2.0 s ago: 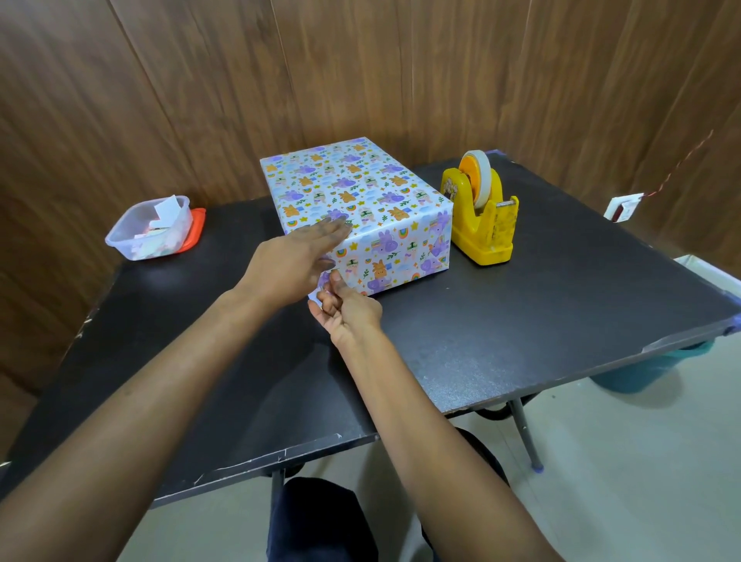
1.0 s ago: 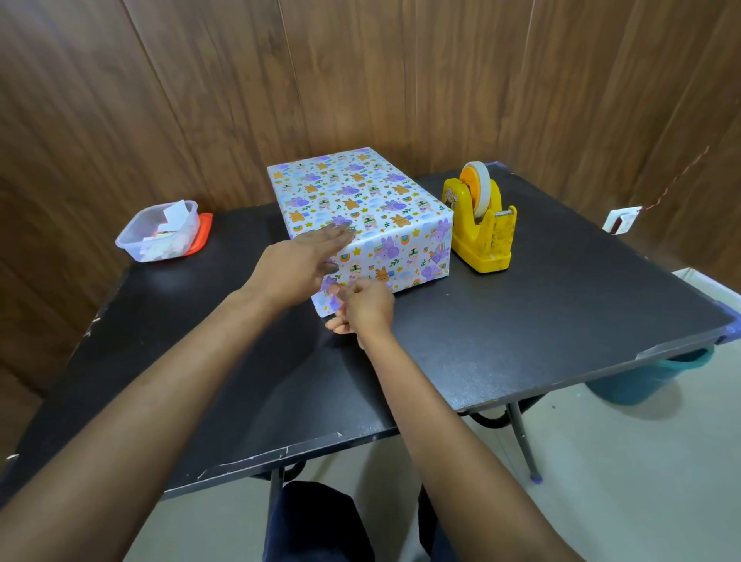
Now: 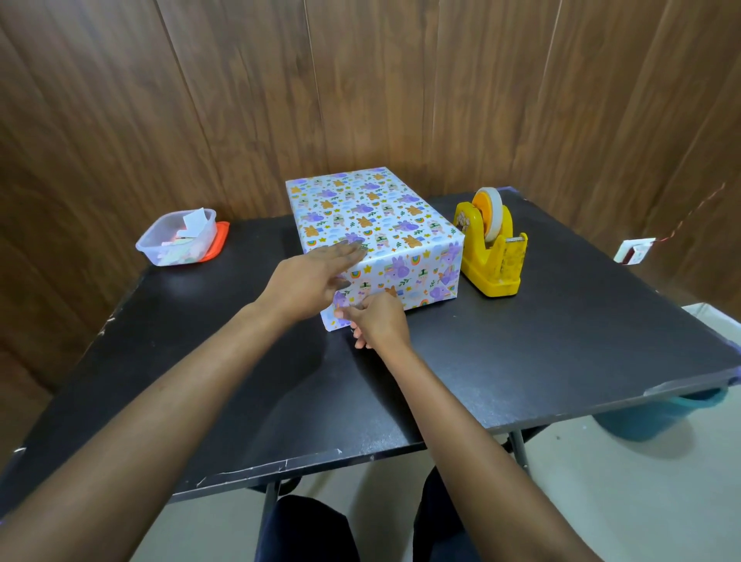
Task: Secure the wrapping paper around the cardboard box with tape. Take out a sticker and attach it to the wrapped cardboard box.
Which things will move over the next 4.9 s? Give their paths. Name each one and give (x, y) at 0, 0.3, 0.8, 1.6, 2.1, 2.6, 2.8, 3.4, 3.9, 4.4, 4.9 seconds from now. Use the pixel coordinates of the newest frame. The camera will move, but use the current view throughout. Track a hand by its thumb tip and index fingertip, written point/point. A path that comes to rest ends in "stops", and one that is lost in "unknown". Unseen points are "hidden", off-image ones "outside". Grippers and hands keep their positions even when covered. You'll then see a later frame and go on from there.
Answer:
gift-wrapped box: (375, 235) (372, 239) (354, 247) (343, 227) (304, 155) (363, 291) (359, 287) (360, 269) (361, 248) (365, 252) (379, 245)
left hand: (347, 272)/(367, 237) (343, 272)/(362, 237) (299, 288)/(314, 247) (292, 250)/(302, 274) (294, 258)/(257, 230) (255, 283)/(269, 272) (273, 256)/(300, 257) (295, 233)/(310, 239) (317, 223)/(310, 220) (313, 230)/(312, 227) (192, 238)/(209, 240)
right hand: (337, 308)/(355, 325) (421, 237)/(429, 261) (441, 232)/(427, 266) (407, 194)/(400, 196) (384, 177)/(381, 149) (409, 186)/(395, 207) (391, 210)/(393, 211) (409, 222)/(409, 242) (418, 229)/(410, 228) (424, 232)/(425, 231) (308, 212)/(296, 215)

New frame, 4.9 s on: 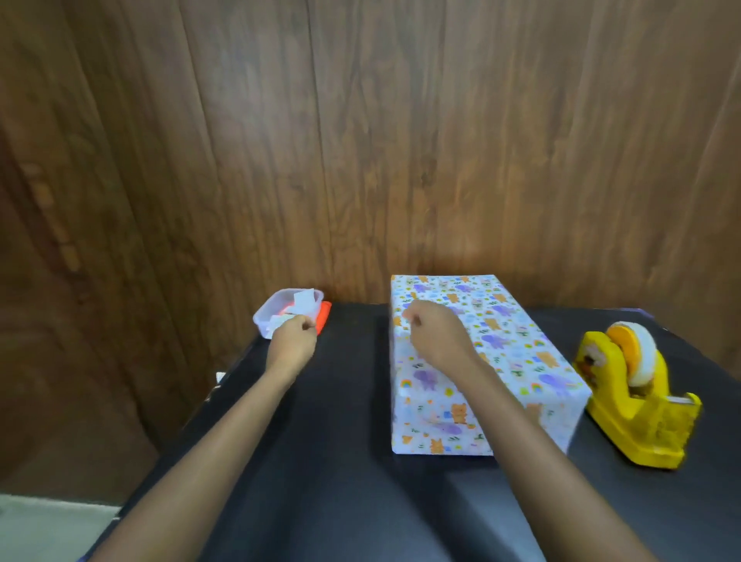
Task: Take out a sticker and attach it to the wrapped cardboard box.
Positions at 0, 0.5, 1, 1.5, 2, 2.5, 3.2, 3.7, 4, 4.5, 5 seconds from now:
clear plastic container: (287, 312) (289, 312) (288, 302) (280, 336) (288, 368) (293, 405) (290, 427) stops
orange-red plastic lid: (322, 315) (322, 315) (306, 321) (297, 356) (291, 382) (296, 419) (292, 444) stops
bunch of spare stickers: (295, 311) (295, 311) (295, 311) (295, 311) (295, 311) (295, 311) (300, 417) (305, 417) (306, 416) (306, 411) (307, 405)
left hand: (306, 326)/(319, 329) (284, 328)/(285, 321) (277, 323)/(281, 324) (288, 349)/(288, 360) (272, 343)/(266, 338) (267, 402)/(281, 400) (257, 410)/(269, 403) (246, 413)/(265, 389) (254, 406)/(271, 392) (283, 416)/(276, 416) (293, 400)/(277, 378)
right hand: (423, 323)/(408, 322) (308, 322)/(308, 319) (303, 342)/(306, 328) (307, 356)/(311, 359) (319, 356)/(316, 367) (325, 399)/(317, 396) (285, 422)/(272, 415) (276, 431)/(276, 410) (286, 416)/(280, 408) (294, 392)/(285, 401) (296, 377)/(293, 376)

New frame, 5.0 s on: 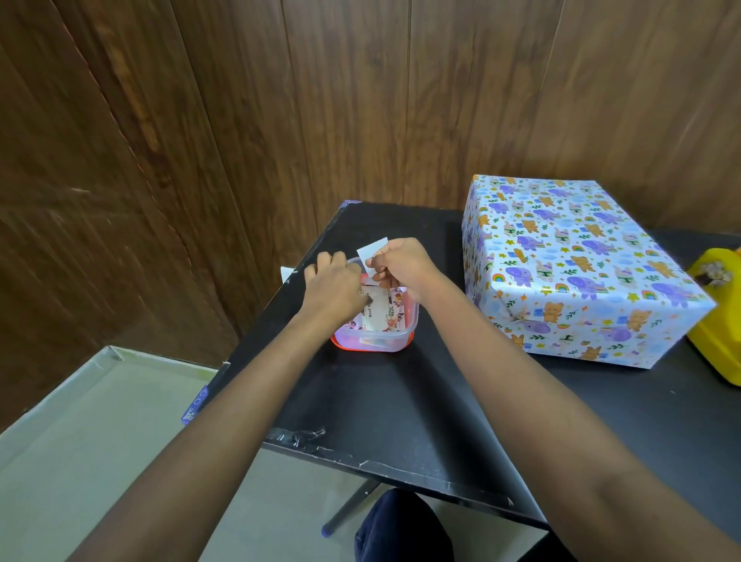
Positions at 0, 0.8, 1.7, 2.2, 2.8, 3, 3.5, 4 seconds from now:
pink gift label sticker: hidden hidden hidden (328, 270) (362, 301) (370, 306) (370, 303) (375, 280)
bunch of spare stickers: (380, 297) (380, 297) (385, 298) (384, 282) (386, 285) (389, 294) stops
left hand: (372, 288)/(356, 267) (361, 300)/(358, 290) (358, 319)/(353, 295) (322, 254)/(315, 254) (359, 281)/(363, 288) (372, 287)/(376, 293) (368, 285)/(369, 289) (365, 274)/(368, 280)

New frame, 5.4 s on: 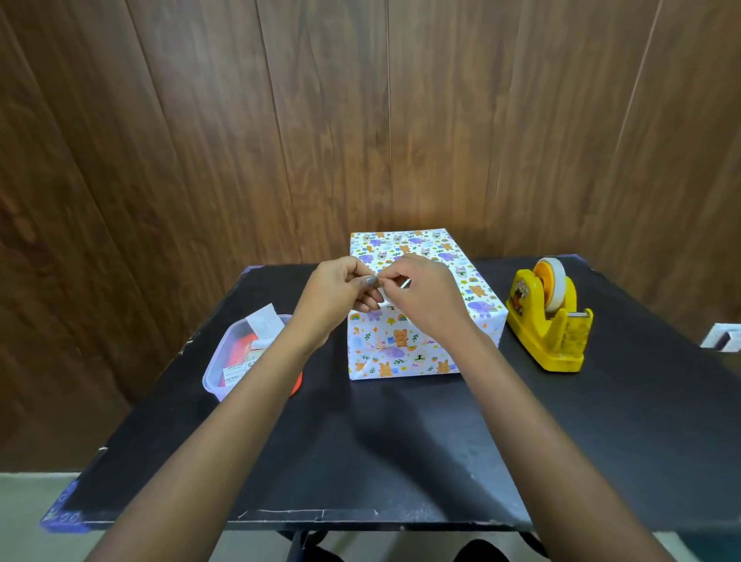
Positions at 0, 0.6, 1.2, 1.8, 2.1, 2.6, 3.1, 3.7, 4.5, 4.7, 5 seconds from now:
pink gift label sticker: (383, 292) (366, 305) (360, 312) (350, 317) (348, 318) (347, 320) (345, 322) (350, 324) (375, 297) stops
white backing paper printed with 5s: hidden (365, 305) (358, 314) (347, 322) (344, 324) (342, 326) (341, 329) (346, 330) hidden hidden hidden
left hand: (371, 277)/(376, 286) (374, 263)/(373, 272) (371, 265)/(370, 272) (366, 272)/(365, 279) (362, 272)/(363, 280) (360, 274)/(361, 282) (359, 274)/(359, 283) (363, 281)/(365, 288) (367, 289)/(370, 289) (362, 287)/(371, 285) (362, 287)/(371, 283)
right hand: (385, 275)/(380, 285) (389, 271)/(387, 280) (385, 276)/(387, 285) (382, 287)/(378, 295) (377, 286)/(375, 295) (376, 287)/(374, 294) (371, 288)/(372, 296) (381, 294)/(373, 306) (385, 291)/(378, 299) (383, 289)/(375, 293) (380, 286)/(374, 293)

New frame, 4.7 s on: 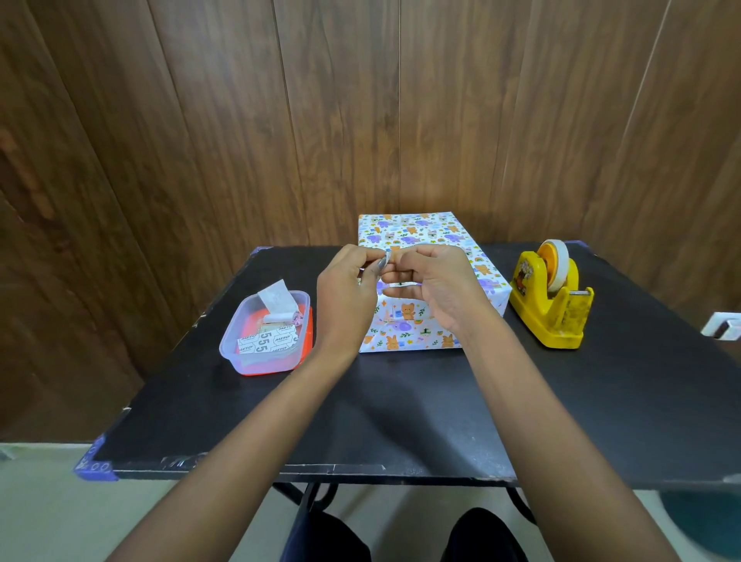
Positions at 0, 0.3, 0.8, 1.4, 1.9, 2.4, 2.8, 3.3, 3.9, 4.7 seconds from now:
pink gift label sticker: (384, 269) (385, 269) (391, 274) (396, 312) (485, 327) (433, 334) (406, 286) (420, 262) (414, 248) (426, 219)
white backing paper printed with 5s: hidden hidden hidden (391, 312) (363, 400) (352, 431) stops
left hand: (373, 259)/(382, 257) (373, 259)/(382, 256) (379, 262)/(382, 273) (381, 269)/(386, 282) (341, 379)/(346, 379) (436, 351)/(425, 327) (396, 275)/(408, 284) (399, 255)/(397, 263) (391, 247)/(387, 239) (403, 213)/(404, 202)
right hand: (394, 261)/(386, 264) (391, 258)/(385, 264) (396, 269)/(396, 279) (409, 286)/(412, 291) (502, 314)/(508, 316) (448, 317)/(450, 320) (445, 267)/(447, 275) (442, 256)/(443, 258) (441, 240)/(440, 234) (448, 227)/(444, 221)

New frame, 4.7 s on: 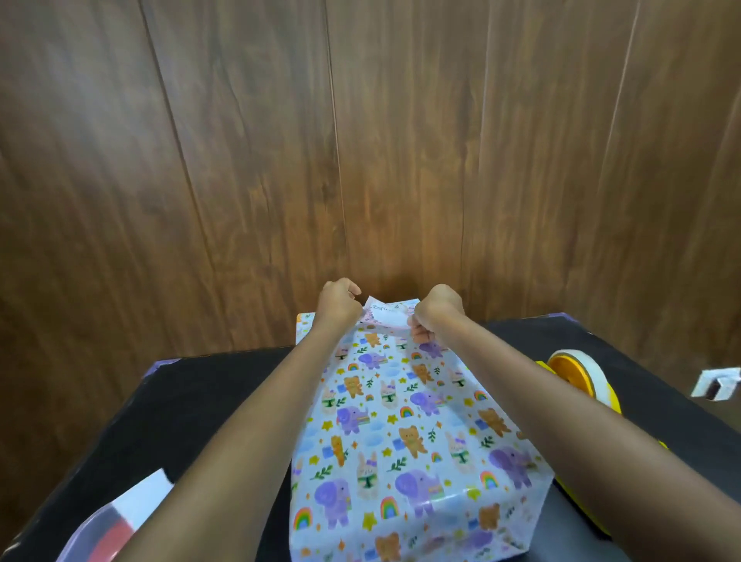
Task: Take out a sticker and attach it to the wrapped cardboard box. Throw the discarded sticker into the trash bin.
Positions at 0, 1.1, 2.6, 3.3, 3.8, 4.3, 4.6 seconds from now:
clear plastic container: (102, 539) (102, 539) (102, 539) (145, 558) (139, 560) outside outside
orange-red plastic lid: outside outside outside outside (168, 551) outside outside
bunch of spare stickers: (141, 498) (141, 498) (141, 498) (153, 538) (146, 544) hidden hidden
left hand: (357, 310)/(357, 293) (343, 345)/(342, 339) outside outside outside outside outside
right hand: (421, 327)/(416, 322) (418, 333)/(420, 356) outside outside (206, 495)/(207, 493) outside (213, 539)/(226, 519)

